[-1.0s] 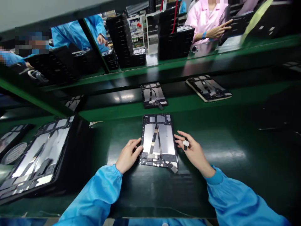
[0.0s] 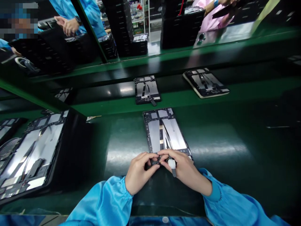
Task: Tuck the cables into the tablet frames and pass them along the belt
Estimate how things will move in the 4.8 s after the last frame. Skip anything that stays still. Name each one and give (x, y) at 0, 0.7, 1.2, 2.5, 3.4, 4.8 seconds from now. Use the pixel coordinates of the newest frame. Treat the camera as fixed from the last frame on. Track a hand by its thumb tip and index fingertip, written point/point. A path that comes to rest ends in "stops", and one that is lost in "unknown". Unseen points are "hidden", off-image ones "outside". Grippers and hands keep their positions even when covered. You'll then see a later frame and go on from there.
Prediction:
black tweezers with white band: (172, 163) (169, 165) (169, 166) (186, 169) (182, 172) (169, 143)
left hand: (157, 164)/(159, 160) (156, 166)/(158, 167) (150, 171)/(157, 165) (151, 169)/(159, 163) (150, 169)/(157, 165) (152, 171)/(156, 167)
right hand: (163, 160)/(157, 156) (167, 163)/(156, 157) (168, 163)/(156, 156) (172, 165)/(169, 162) (169, 169)/(164, 168) (158, 150)/(163, 151)

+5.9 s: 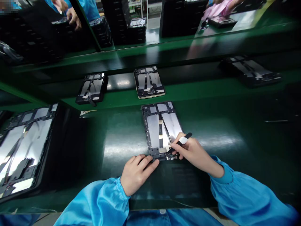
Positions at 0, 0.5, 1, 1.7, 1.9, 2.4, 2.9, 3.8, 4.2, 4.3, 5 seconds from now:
open black tablet frame: (162, 131) (165, 129) (166, 128) (181, 99) (168, 74) (158, 75) stops
open tablet frame with cream edge: (149, 82) (149, 82) (149, 82) (149, 82) (149, 82) (129, 82) (126, 84) (167, 136) (166, 134) (166, 133) (166, 131)
black tweezers with white band: (182, 141) (182, 144) (181, 144) (212, 139) (203, 136) (195, 130) (194, 129) (193, 153) (197, 158) (181, 164) (167, 163)
left hand: (150, 165)/(158, 161) (151, 165)/(158, 160) (152, 163)/(162, 157) (171, 125)/(175, 118) (163, 97)/(163, 92) (114, 86)/(111, 86) (115, 86)/(110, 85) (146, 160)/(146, 147) (156, 167)/(154, 156) (158, 165)/(157, 161) (149, 165)/(155, 159)
right hand: (169, 143)/(173, 147) (170, 146)/(173, 150) (170, 146)/(173, 151) (200, 133)/(198, 136) (192, 131)/(189, 132) (186, 126)/(179, 123) (186, 125)/(177, 121) (184, 159)/(184, 137) (182, 155)/(179, 141) (172, 158)/(165, 149) (166, 158)/(154, 154)

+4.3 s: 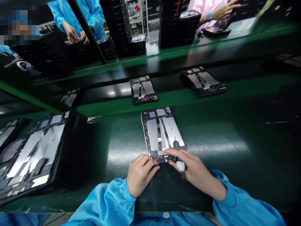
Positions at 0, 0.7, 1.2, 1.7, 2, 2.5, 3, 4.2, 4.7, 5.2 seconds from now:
black tweezers with white band: (181, 165) (167, 164) (173, 165) (181, 166) (188, 161) (178, 169) (186, 169) (168, 142) stops
left hand: (158, 167)/(157, 163) (150, 167)/(156, 161) (150, 168)/(157, 161) (151, 167)/(158, 161) (150, 167)/(157, 162) (150, 167)/(156, 163) (161, 195)/(168, 191) (152, 168)/(155, 164) (152, 168)/(155, 164) (150, 168)/(157, 163)
right hand: (172, 160)/(165, 151) (167, 160)/(154, 156) (166, 160)/(158, 152) (170, 163)/(165, 162) (176, 159)/(171, 160) (168, 167)/(162, 166) (173, 171)/(174, 174) (158, 148)/(162, 149) (158, 148)/(162, 150) (161, 146)/(164, 148)

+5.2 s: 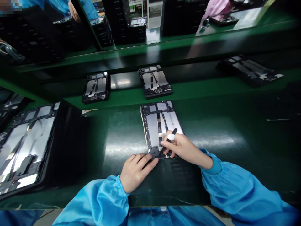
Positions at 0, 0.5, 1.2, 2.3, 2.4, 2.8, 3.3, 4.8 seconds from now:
open tablet frame with cream edge: (162, 128) (162, 128) (162, 128) (173, 65) stops
open black tablet frame: (155, 82) (155, 82) (155, 82) (133, 82) (131, 84) (131, 93) (166, 133) (164, 132)
black tweezers with white band: (170, 137) (181, 142) (182, 140) (200, 130) (199, 130) (200, 130) (185, 143) (166, 155)
left hand: (149, 164)/(157, 159) (149, 163)/(157, 158) (153, 163)/(162, 156) (134, 83)/(130, 80) (124, 84)/(120, 82) (118, 92)/(116, 94) (144, 143)/(141, 129) (156, 158)/(154, 158)
right hand: (161, 142)/(165, 144) (169, 144)/(172, 149) (171, 142)/(174, 146) (191, 127)/(188, 128) (189, 126)/(186, 126) (191, 126)/(183, 122) (176, 151)/(179, 126) (161, 155)/(154, 151)

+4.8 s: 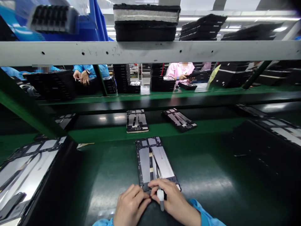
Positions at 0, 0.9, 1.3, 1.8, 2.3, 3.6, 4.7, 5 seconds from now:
black tweezers with white band: (160, 195) (173, 199) (175, 203) (180, 199) (180, 196) (179, 215) (160, 172) (161, 171)
left hand: (150, 198)/(148, 200) (143, 206)/(151, 196) (143, 207)/(151, 197) (143, 206)/(151, 197) (142, 205)/(150, 198) outside (143, 206)/(148, 200) (142, 207)/(150, 200)
right hand: (155, 195)/(148, 189) (162, 193)/(154, 187) (162, 200)/(160, 199) (166, 194)/(163, 196) (169, 191)/(167, 194) (167, 218)/outside (150, 179)/(154, 181) (152, 178)/(157, 180)

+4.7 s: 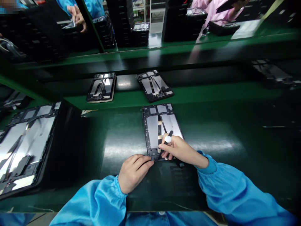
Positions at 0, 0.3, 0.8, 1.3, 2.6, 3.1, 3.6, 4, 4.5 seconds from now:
open black tablet frame: (162, 131) (162, 130) (163, 131) (165, 130) (194, 101) (183, 67) stops
open black tablet frame: (155, 85) (155, 85) (155, 85) (155, 85) (155, 85) (127, 81) (138, 103) (148, 126) (170, 138)
black tweezers with white band: (167, 139) (169, 139) (181, 145) (180, 145) (222, 150) (190, 132) (191, 130) (189, 133) (190, 151)
left hand: (149, 166)/(154, 162) (148, 167)/(156, 161) (148, 165)/(156, 161) (149, 165)/(158, 159) (188, 127)/(190, 121) (133, 83)/(128, 80) unknown
right hand: (157, 146)/(161, 147) (159, 145)/(164, 147) (169, 146)/(172, 151) (169, 147)/(172, 151) (207, 140)/(200, 140) (184, 128)/(177, 129) (185, 126)/(176, 125) (184, 127)/(178, 121) (181, 157)/(180, 136)

